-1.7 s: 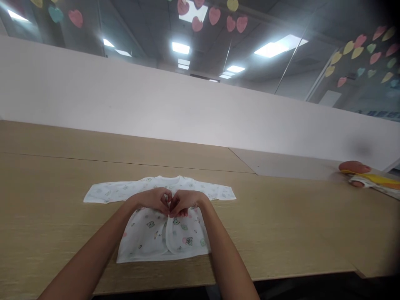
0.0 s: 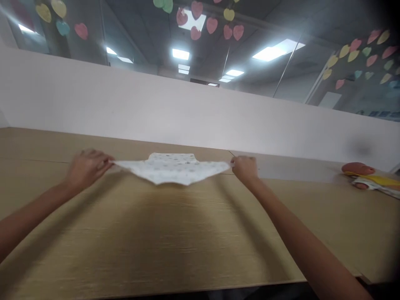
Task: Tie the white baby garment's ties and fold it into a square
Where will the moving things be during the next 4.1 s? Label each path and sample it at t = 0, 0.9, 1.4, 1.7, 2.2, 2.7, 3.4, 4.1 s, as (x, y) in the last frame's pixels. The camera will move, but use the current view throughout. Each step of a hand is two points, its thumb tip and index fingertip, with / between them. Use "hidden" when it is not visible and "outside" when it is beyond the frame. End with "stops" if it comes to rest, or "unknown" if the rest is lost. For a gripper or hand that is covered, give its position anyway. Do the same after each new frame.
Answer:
white patterned baby shirt: (172, 169) (173, 191) (170, 188) (173, 184) (171, 185) (173, 190) stops
left hand: (113, 153)/(111, 152) (110, 185)/(107, 174) (110, 188)/(113, 178) (115, 181)/(118, 172) (180, 198)/(188, 194) (158, 187)/(161, 187) (150, 197)/(146, 195) (145, 201)/(149, 201)
right hand: (239, 161)/(233, 159) (234, 193)/(232, 184) (169, 190)/(168, 182) (163, 188)/(163, 187) (197, 175)/(192, 177) (186, 182)/(184, 184) (188, 194)/(187, 191) (204, 206)/(198, 202)

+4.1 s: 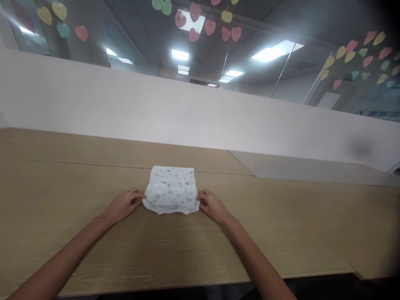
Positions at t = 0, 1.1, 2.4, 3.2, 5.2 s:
white patterned baby shirt: (172, 190) (168, 197) (167, 198) (167, 199) (164, 218)
left hand: (143, 200)/(147, 201) (149, 184)/(146, 178) (145, 184)/(149, 180) (145, 182)/(147, 182) (113, 181)/(103, 185)
right hand: (201, 205)/(196, 202) (192, 188)/(191, 186) (195, 188)/(195, 186) (193, 188)/(193, 185) (219, 184)/(221, 186)

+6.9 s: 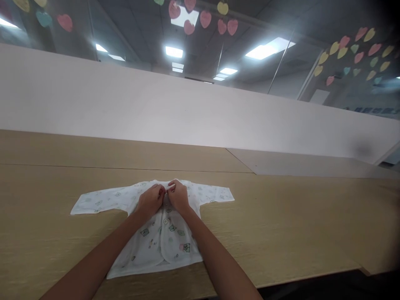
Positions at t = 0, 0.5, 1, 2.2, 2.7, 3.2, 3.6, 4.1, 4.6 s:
left hand: (163, 191)/(163, 195) (163, 191)/(163, 195) (163, 192)/(164, 196) (166, 204)/(162, 207) (165, 202)/(164, 205) (164, 202)/(164, 206) (164, 203)/(163, 207) (168, 200)/(164, 205) (165, 215)/(161, 224)
right hand: (172, 191)/(168, 187) (172, 192)/(167, 187) (172, 192)/(168, 186) (173, 183)/(174, 181) (173, 184)/(173, 183) (173, 204)/(169, 205) (170, 205)/(171, 207) (170, 203)/(170, 205) (168, 224)/(172, 224)

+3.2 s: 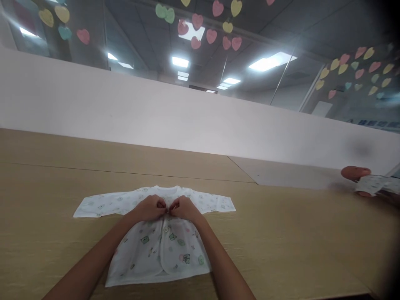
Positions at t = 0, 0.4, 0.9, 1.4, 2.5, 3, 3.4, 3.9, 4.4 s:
left hand: (164, 209)/(164, 214) (165, 210)/(163, 214) (169, 208)/(164, 213) (165, 223)/(160, 232) (165, 225)/(164, 229) (163, 195)/(165, 195) stops
right hand: (173, 212)/(169, 213) (170, 212)/(171, 215) (170, 210)/(170, 213) (167, 232)/(172, 232) (168, 229)/(174, 226) (169, 197)/(168, 196) (173, 196)/(173, 198) (169, 196)/(175, 200) (171, 197)/(168, 200)

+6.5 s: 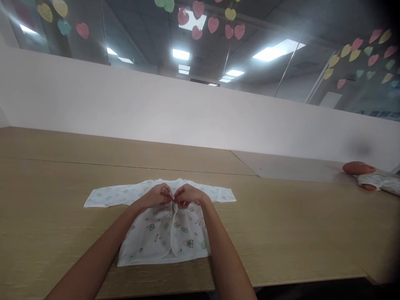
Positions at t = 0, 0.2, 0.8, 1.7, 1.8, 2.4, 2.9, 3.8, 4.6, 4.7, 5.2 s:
left hand: (170, 200)/(171, 194) (171, 199)/(170, 194) (170, 200)/(170, 190) (168, 215)/(171, 215) (168, 217)/(172, 217) (169, 219)/(171, 216) (170, 216)/(169, 209) (170, 215)/(172, 202) (166, 219)/(173, 208) (166, 219)/(173, 210) (170, 203)/(164, 209)
right hand: (175, 202)/(174, 201) (175, 200)/(174, 203) (174, 202)/(174, 204) (167, 220)/(175, 219) (169, 219)/(175, 218) (173, 216)/(174, 215) (170, 212)/(174, 214) (172, 217)/(171, 212) (173, 217)/(175, 208) (173, 218)/(175, 208) (170, 220)/(175, 212)

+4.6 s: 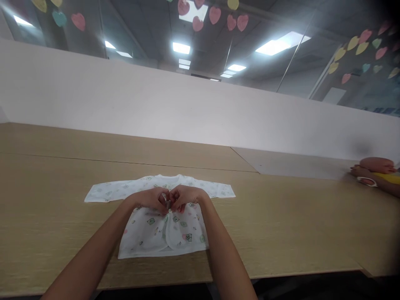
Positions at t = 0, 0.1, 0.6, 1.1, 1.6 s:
white patterned baby shirt: (165, 217) (165, 217) (164, 215) (166, 214) (168, 204)
left hand: (166, 214)/(173, 204) (166, 214)/(172, 205) (170, 198)/(163, 204) (158, 191)/(156, 188) (119, 164)/(114, 165)
right hand: (173, 212)/(175, 203) (173, 213)/(175, 203) (170, 215)/(175, 208) (194, 181)/(196, 183) (223, 172)/(222, 173)

